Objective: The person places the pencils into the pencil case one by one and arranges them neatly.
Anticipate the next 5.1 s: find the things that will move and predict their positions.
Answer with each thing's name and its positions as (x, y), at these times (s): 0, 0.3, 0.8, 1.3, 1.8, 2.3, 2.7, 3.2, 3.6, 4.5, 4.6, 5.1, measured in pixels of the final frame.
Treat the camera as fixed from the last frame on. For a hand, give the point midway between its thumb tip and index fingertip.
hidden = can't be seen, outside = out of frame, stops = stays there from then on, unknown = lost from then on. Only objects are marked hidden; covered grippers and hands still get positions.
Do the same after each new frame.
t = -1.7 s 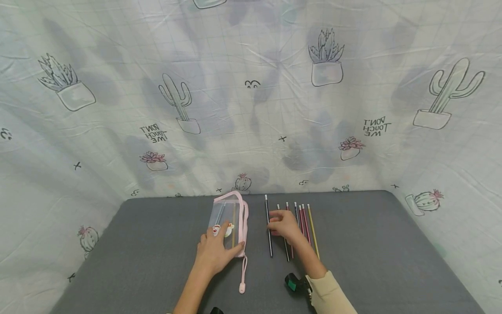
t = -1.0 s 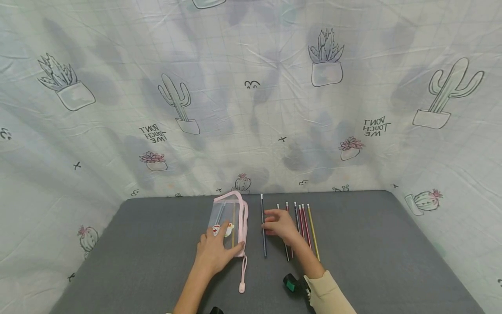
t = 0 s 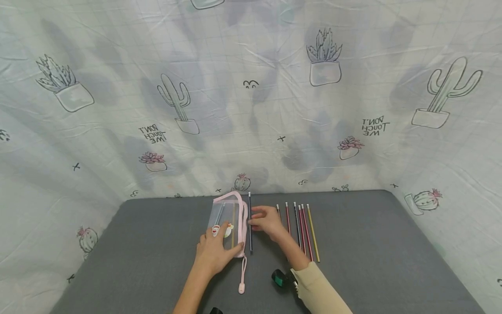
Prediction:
dark blue striped pencil: (250, 223) (247, 221) (243, 221) (237, 223) hidden hidden hidden hidden hidden hidden hidden hidden
right hand: (248, 218) (244, 216) (241, 216) (236, 218) (235, 218) (237, 219) (243, 219) (255, 218) (261, 217) (276, 215) (277, 216) (275, 221)

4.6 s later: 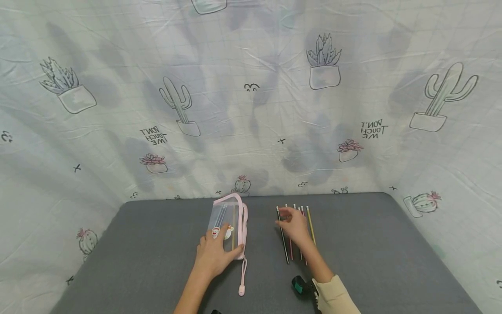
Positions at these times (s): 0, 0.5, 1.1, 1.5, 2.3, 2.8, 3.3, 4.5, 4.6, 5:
black striped pencil: (282, 235) (280, 236) (276, 236) (276, 236) (277, 235) (275, 232) (270, 231) (255, 230) (255, 230) (250, 227)
right hand: (276, 218) (274, 223) (273, 228) (273, 227) (275, 226) (272, 223) (268, 221) (252, 220) (251, 219) (248, 217)

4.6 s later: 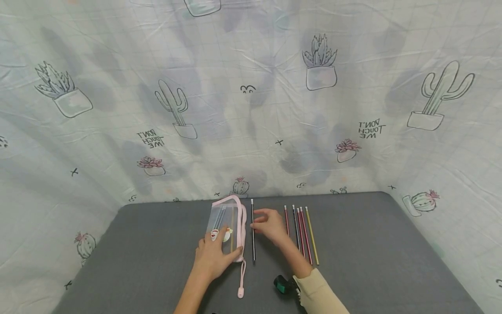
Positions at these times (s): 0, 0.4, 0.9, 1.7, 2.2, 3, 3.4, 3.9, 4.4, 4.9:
black striped pencil: (253, 231) (249, 229) (246, 226) (241, 226) (235, 226) hidden hidden hidden hidden hidden
right hand: (250, 221) (247, 218) (244, 216) (238, 217) (234, 219) (236, 219) (244, 219) (257, 217) (265, 217) (278, 215)

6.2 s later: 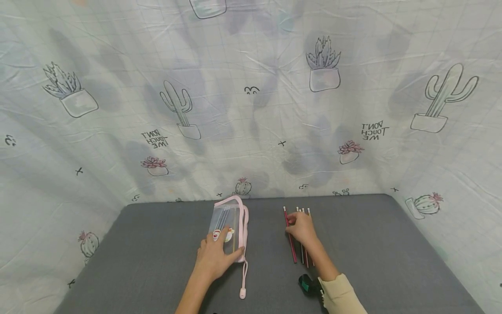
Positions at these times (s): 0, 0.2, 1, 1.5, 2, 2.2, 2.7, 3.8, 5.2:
red striped pencil: (289, 235) (289, 234) (287, 232) (283, 230) (278, 232) (276, 232) (271, 233) (256, 229) (242, 226)
right hand: (286, 226) (286, 225) (284, 221) (280, 221) (275, 222) (273, 222) (268, 223) (253, 218) (241, 216)

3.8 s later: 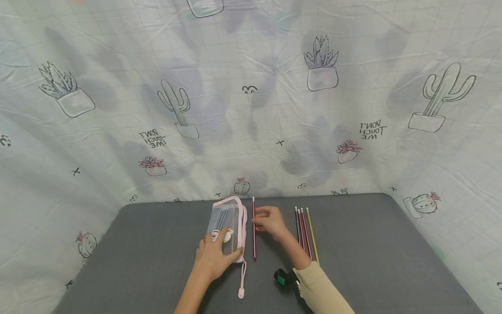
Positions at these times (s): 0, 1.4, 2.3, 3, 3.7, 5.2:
red striped pencil: (254, 229) (241, 226) hidden hidden hidden hidden
right hand: (251, 218) (239, 216) (236, 218) (247, 220) (264, 219) (291, 215)

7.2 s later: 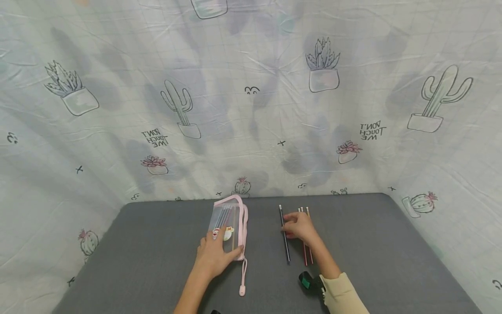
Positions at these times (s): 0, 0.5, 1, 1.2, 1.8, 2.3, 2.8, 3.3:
dark blue striped pencil: (285, 234) (280, 232) (271, 231) (267, 230) (257, 229) (251, 226) (247, 224) (242, 224)
right hand: (281, 226) (277, 223) (269, 222) (265, 221) (254, 219) (249, 216) (246, 214) (242, 216)

